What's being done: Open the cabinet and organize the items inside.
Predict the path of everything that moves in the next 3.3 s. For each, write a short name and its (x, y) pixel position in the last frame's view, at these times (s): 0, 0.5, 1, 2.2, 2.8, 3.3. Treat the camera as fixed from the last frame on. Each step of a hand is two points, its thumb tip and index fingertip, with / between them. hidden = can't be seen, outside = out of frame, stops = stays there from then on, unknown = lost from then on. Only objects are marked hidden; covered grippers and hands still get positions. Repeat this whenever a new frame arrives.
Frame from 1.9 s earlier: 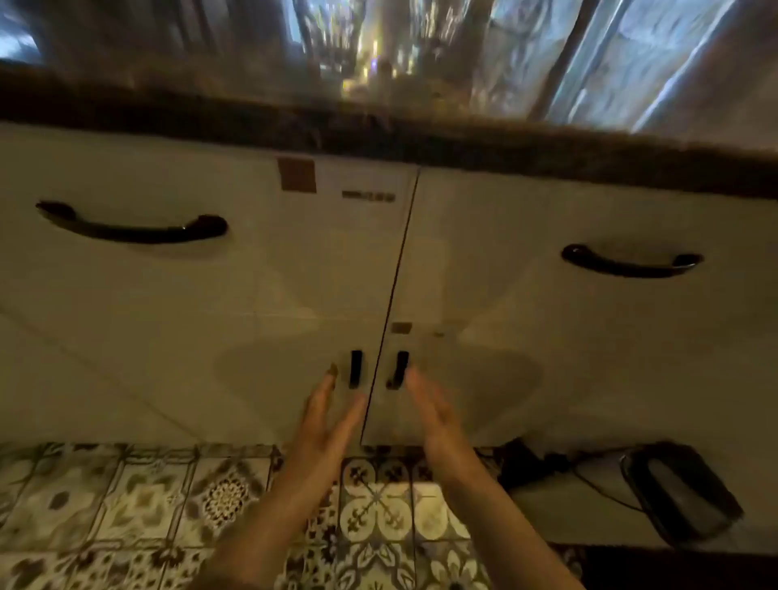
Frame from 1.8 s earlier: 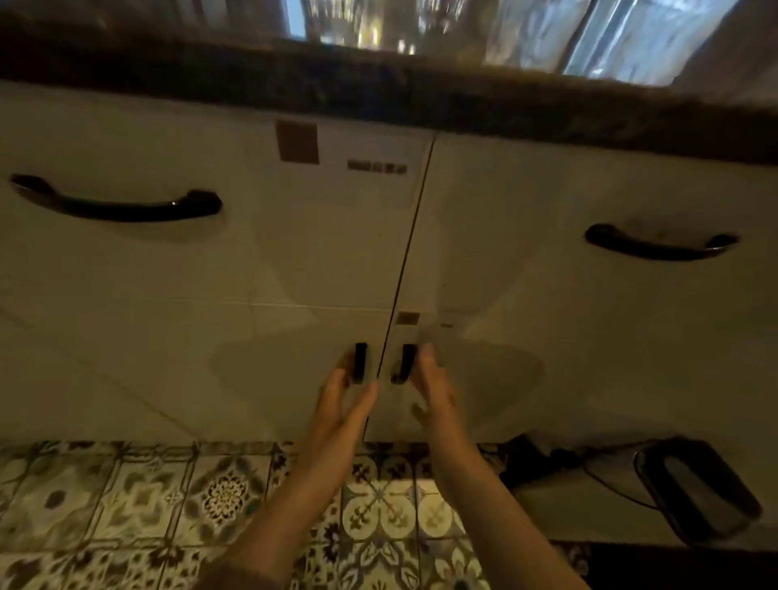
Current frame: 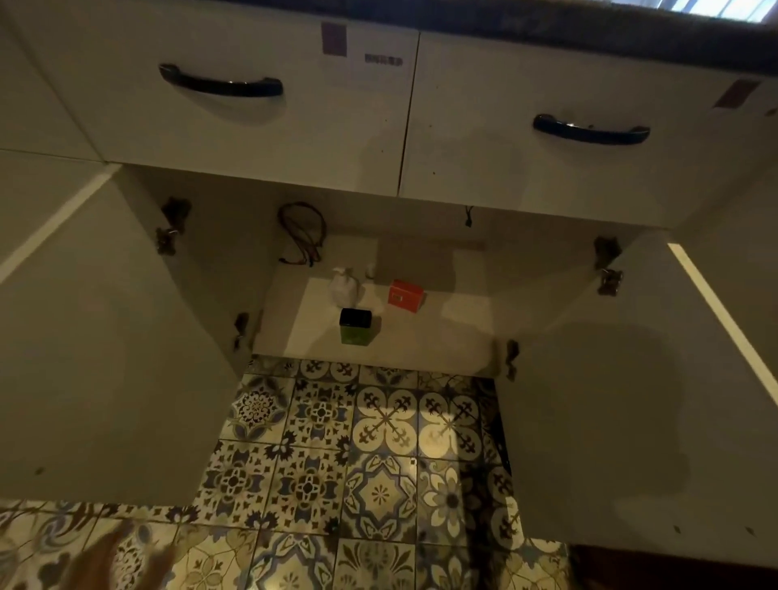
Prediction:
white pump bottle: (344, 288) (344, 288) (344, 288) (344, 289) (304, 290) (283, 287)
small white bottle: (370, 273) (370, 273) (370, 273) (369, 271) (365, 271) (303, 273)

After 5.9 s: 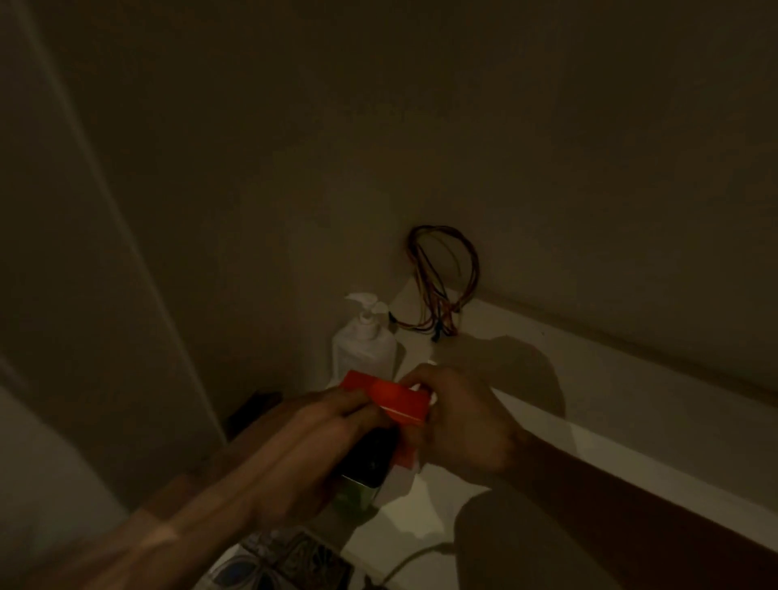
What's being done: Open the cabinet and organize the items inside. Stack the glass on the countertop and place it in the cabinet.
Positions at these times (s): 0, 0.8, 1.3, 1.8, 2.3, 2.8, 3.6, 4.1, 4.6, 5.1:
red box: (389, 405) (352, 384) (341, 387) (341, 387) (341, 387) (341, 387) hidden hidden hidden hidden
green tin with black lid: (362, 468) (328, 444) (308, 430) (308, 430) (308, 430) (308, 430) hidden hidden hidden hidden
right hand: (405, 431)/(397, 396) (365, 407)/(371, 381) (520, 409)/(531, 377) (679, 479)/(696, 439) (757, 487)/(758, 455) unknown

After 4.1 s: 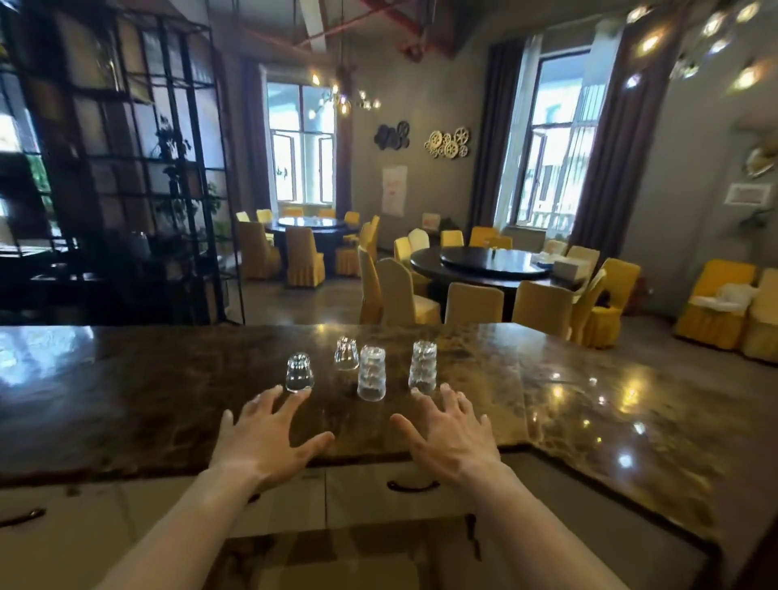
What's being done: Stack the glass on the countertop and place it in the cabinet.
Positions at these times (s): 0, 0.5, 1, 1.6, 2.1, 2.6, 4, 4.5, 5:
short clear glass: (299, 371) (299, 371) (299, 371) (299, 371) (298, 355) (306, 372) (318, 370) hidden hidden
short clear glass: (346, 353) (346, 353) (346, 353) (346, 353) (346, 353) (346, 353) (353, 331) (364, 341) (363, 347)
tall textured glass: (423, 367) (423, 367) (423, 367) (423, 367) (423, 367) (423, 367) (417, 335) (420, 344) (414, 342)
left hand: (329, 432)/(306, 383) (339, 393)/(318, 349) (301, 386)/(290, 351) (295, 377)/(323, 362) (309, 360)/(298, 335) (321, 380)/(301, 359) (363, 333)/(348, 321) (374, 345)/(359, 330) (372, 352)/(353, 334)
right hand: (395, 415)/(415, 384) (395, 378)/(413, 354) (353, 390)/(361, 351) (358, 376)/(346, 360) (373, 364)/(369, 335) (360, 377)/(378, 351) (413, 353)/(427, 338) (407, 368)/(425, 348) (411, 374)/(435, 350)

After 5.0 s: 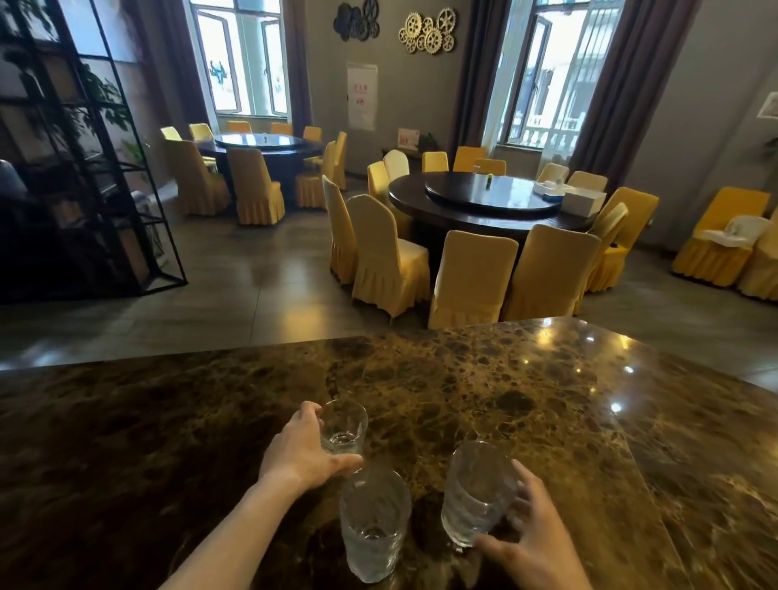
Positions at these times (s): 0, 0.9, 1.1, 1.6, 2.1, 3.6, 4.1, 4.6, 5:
short clear glass: hidden (217, 584) outside outside outside outside outside outside (49, 588)
short clear glass: (343, 429) (266, 451) (227, 475) (229, 469) (229, 469) (229, 469) (224, 478) (227, 480) (240, 502)
tall textured glass: (373, 523) (373, 523) (373, 523) (373, 523) (376, 534) (348, 572) stops
tall textured glass: (477, 493) (390, 519) (390, 519) (390, 519) (456, 491) (345, 428) stops
left hand: (363, 456)/(321, 402) outside/(234, 504) outside/(237, 509) (297, 578)/(274, 458) (400, 564)/(386, 461) outside/(193, 499) outside/(249, 507) outside/(232, 518) outside/(98, 509)
right hand: (463, 547)/(501, 457) (267, 471)/(259, 408) (226, 499)/(218, 431) (328, 445)/(331, 376) (458, 512)/(444, 432) (227, 480)/(209, 404) (243, 496)/(196, 440) (231, 499)/(206, 437) (246, 517)/(218, 447)

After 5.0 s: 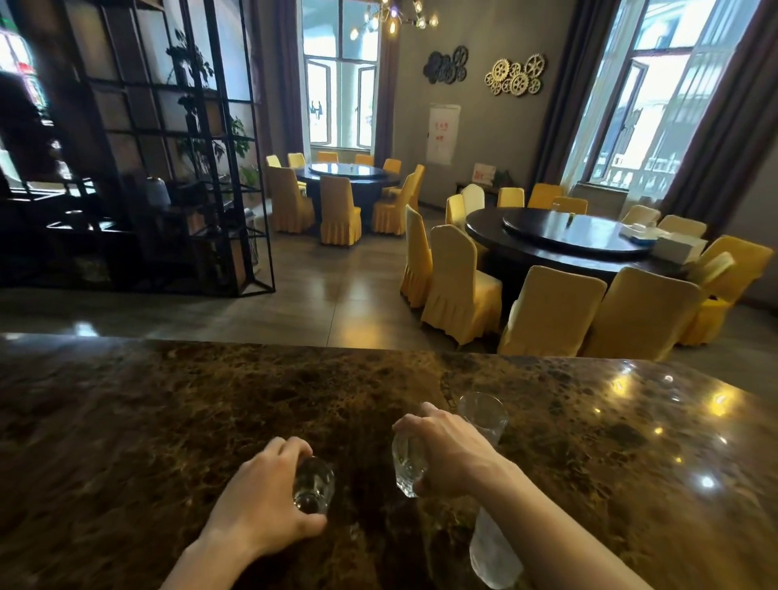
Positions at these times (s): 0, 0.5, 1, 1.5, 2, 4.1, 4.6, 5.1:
short clear glass: (311, 487) (294, 517) outside outside outside hidden outside outside
short clear glass: (411, 464) (424, 540) outside outside outside hidden outside outside
left hand: (337, 518)/(320, 445) (319, 545)/(311, 467) outside outside outside unknown
right hand: (416, 476)/(393, 418) (434, 557)/(407, 478) outside outside outside unknown

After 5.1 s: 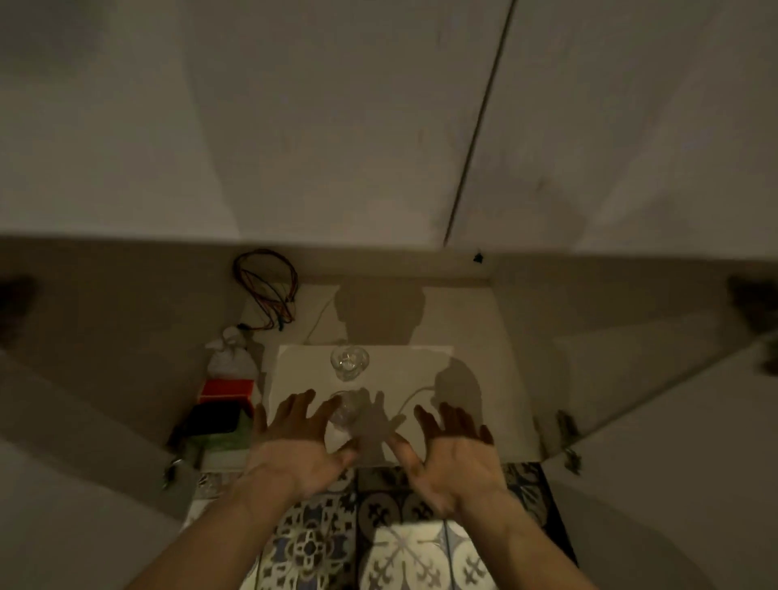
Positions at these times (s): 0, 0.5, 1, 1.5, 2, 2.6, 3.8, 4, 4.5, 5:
left hand: (364, 437)/(339, 390) (618, 552)/(398, 329) unknown

